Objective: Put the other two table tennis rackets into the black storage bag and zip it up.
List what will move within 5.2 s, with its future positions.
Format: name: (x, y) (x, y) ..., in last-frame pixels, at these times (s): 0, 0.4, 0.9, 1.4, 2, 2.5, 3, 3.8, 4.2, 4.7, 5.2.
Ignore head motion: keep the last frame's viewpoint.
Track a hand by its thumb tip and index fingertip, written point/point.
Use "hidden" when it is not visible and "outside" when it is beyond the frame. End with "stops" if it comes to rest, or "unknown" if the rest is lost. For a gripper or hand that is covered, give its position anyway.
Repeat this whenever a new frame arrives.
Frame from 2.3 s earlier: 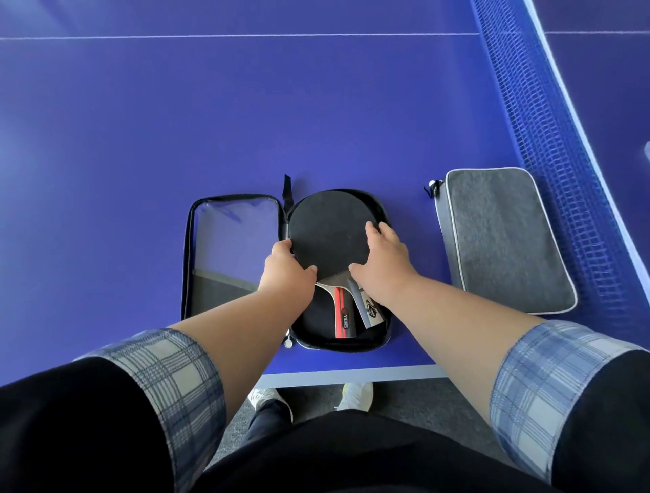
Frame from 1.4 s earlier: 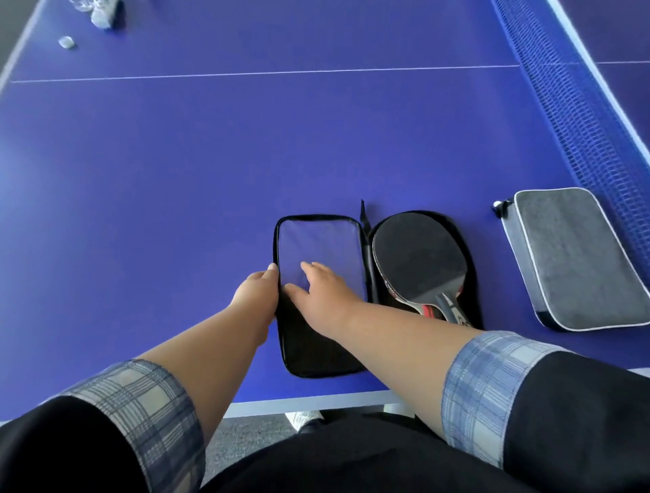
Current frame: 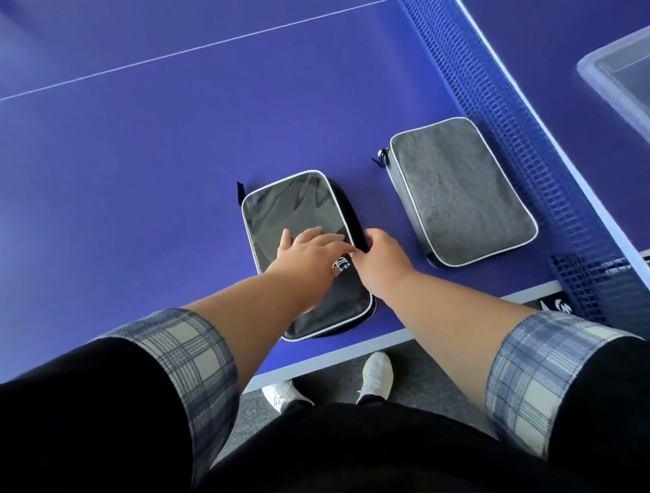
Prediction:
black storage bag with white logo: (307, 252) (292, 248) (286, 244) (286, 240) (282, 244) (286, 244) (285, 239) (269, 249) (268, 251) (271, 250) (271, 246)
left hand: (332, 263)/(352, 242) (326, 274)/(335, 238) (321, 285)/(340, 247) (334, 264)/(339, 224) (338, 287)/(352, 247) (338, 287)/(350, 243) (329, 281)/(346, 239) (295, 230)/(273, 200) (297, 235)/(279, 200) (297, 237)/(281, 200) (283, 217)/(273, 186)
right hand: (351, 247)/(359, 237) (335, 226)/(338, 214) (304, 301)/(309, 325) (303, 314)/(313, 326) (350, 310)/(349, 320) (384, 257)/(382, 265) (376, 230)/(378, 236) (312, 200)/(315, 207) (322, 212)/(323, 219) (303, 177)/(305, 184) (285, 161)/(282, 159)

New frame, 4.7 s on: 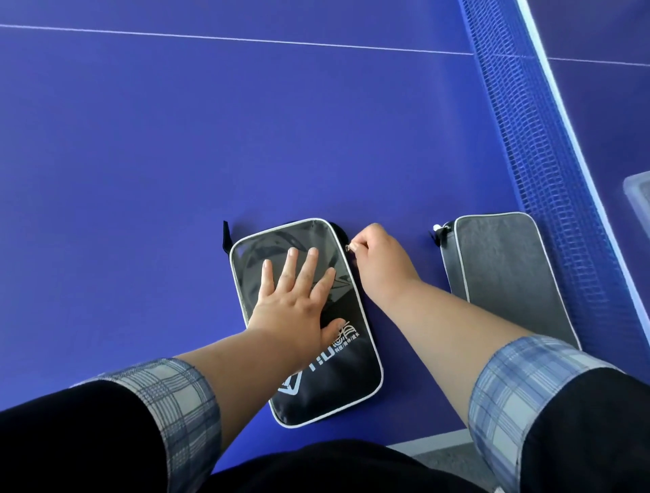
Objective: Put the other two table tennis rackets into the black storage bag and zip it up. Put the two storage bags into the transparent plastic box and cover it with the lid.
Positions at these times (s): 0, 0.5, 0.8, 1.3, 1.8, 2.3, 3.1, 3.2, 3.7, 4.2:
black storage bag with white logo: (307, 319) (308, 316) (309, 315) (309, 313) (304, 317) (306, 315) (305, 317) (303, 317) (306, 320) (405, 319)
left hand: (344, 316)/(328, 262) (333, 290)/(324, 244) (332, 290)/(324, 245) (329, 288)/(322, 242) (306, 266)/(310, 248) (247, 222)/(274, 231) (213, 231)/(235, 236) (215, 233)/(234, 240) (281, 235)/(277, 232) (362, 216)/(360, 214)
right hand: (357, 240)/(357, 249) (339, 215)/(337, 213) (326, 199)/(312, 196) (265, 213)/(255, 209) (275, 209)/(267, 198) (253, 273)/(284, 226) (255, 271)/(286, 226) (252, 270)/(283, 223) (338, 374)/(344, 384) (453, 378)/(473, 370)

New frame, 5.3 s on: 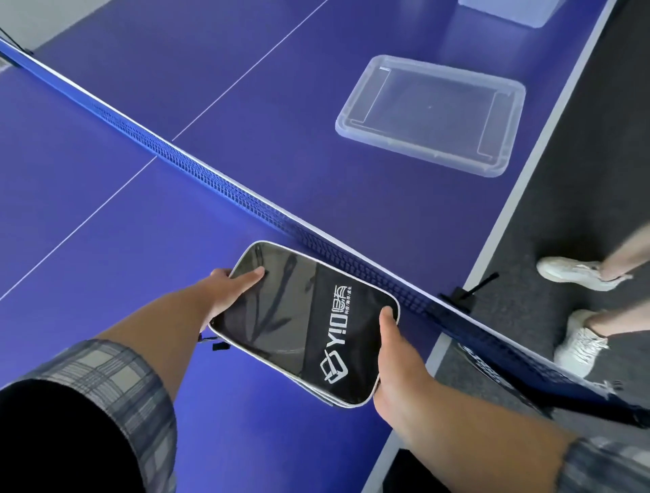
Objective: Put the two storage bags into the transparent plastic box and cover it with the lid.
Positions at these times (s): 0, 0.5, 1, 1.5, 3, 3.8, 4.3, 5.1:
black storage bag with white logo: (303, 322) (271, 357) (594, 410) outside outside outside outside outside
gray storage bag with white piping: (310, 388) (284, 447) outside outside outside outside hidden hidden
left hand: (263, 266)/(242, 284) (178, 337)/(197, 351) (361, 318)/(357, 303) outside outside outside outside outside
right hand: (380, 308)/(371, 325) (379, 306)/(376, 293) outside unknown

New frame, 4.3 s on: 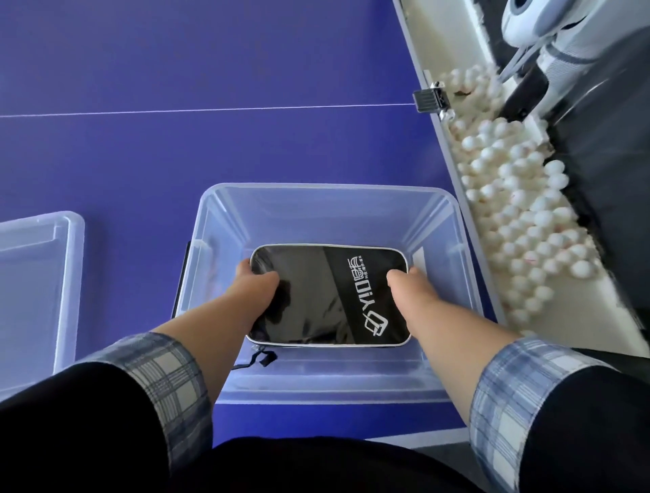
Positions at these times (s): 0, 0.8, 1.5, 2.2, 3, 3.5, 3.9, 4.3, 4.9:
transparent plastic lid: (37, 300) (37, 300) outside (38, 231) (300, 270) (322, 277) (339, 276) (331, 278) (339, 288)
left hand: (271, 279)/(261, 265) outside outside outside (285, 468)/(299, 419) (408, 440)/(419, 404) (443, 246)/(456, 219) (428, 237)/(426, 203) (463, 301)/(469, 256)
right hand: (391, 278)/(394, 273) (13, 272)/(33, 236) (29, 351)/(63, 347) (134, 241)/(154, 214) (420, 219)/(403, 198) (423, 283)/(423, 249) (457, 322)/(450, 266) (467, 295)/(434, 249) (477, 266)/(455, 277)

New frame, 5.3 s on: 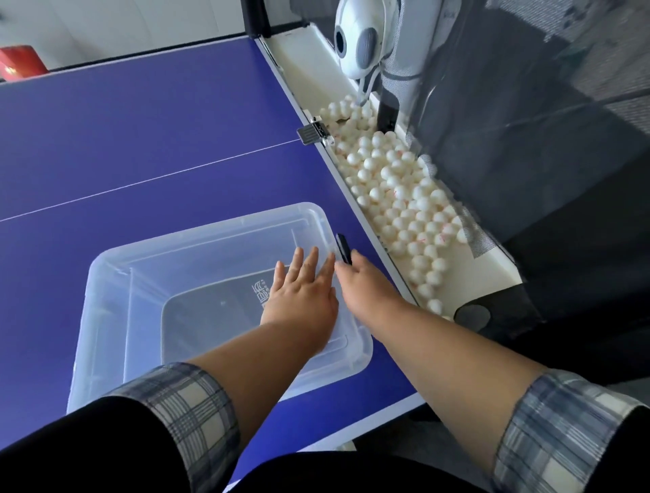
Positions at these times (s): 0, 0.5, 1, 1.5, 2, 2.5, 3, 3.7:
left hand: (334, 286)/(331, 248) (344, 305)/(333, 249) (339, 300)/(333, 247) (109, 339)/(40, 316) (68, 325)/(98, 324) (75, 303)/(127, 314) (86, 300)/(117, 314) (91, 345)/(99, 346)
right hand: (337, 258)/(343, 252) (313, 268)/(347, 247) (309, 268)/(339, 248) (120, 322)/(140, 278) (112, 315)/(127, 279) (111, 314)/(141, 267) (123, 309)/(141, 267) (335, 272)/(348, 266)

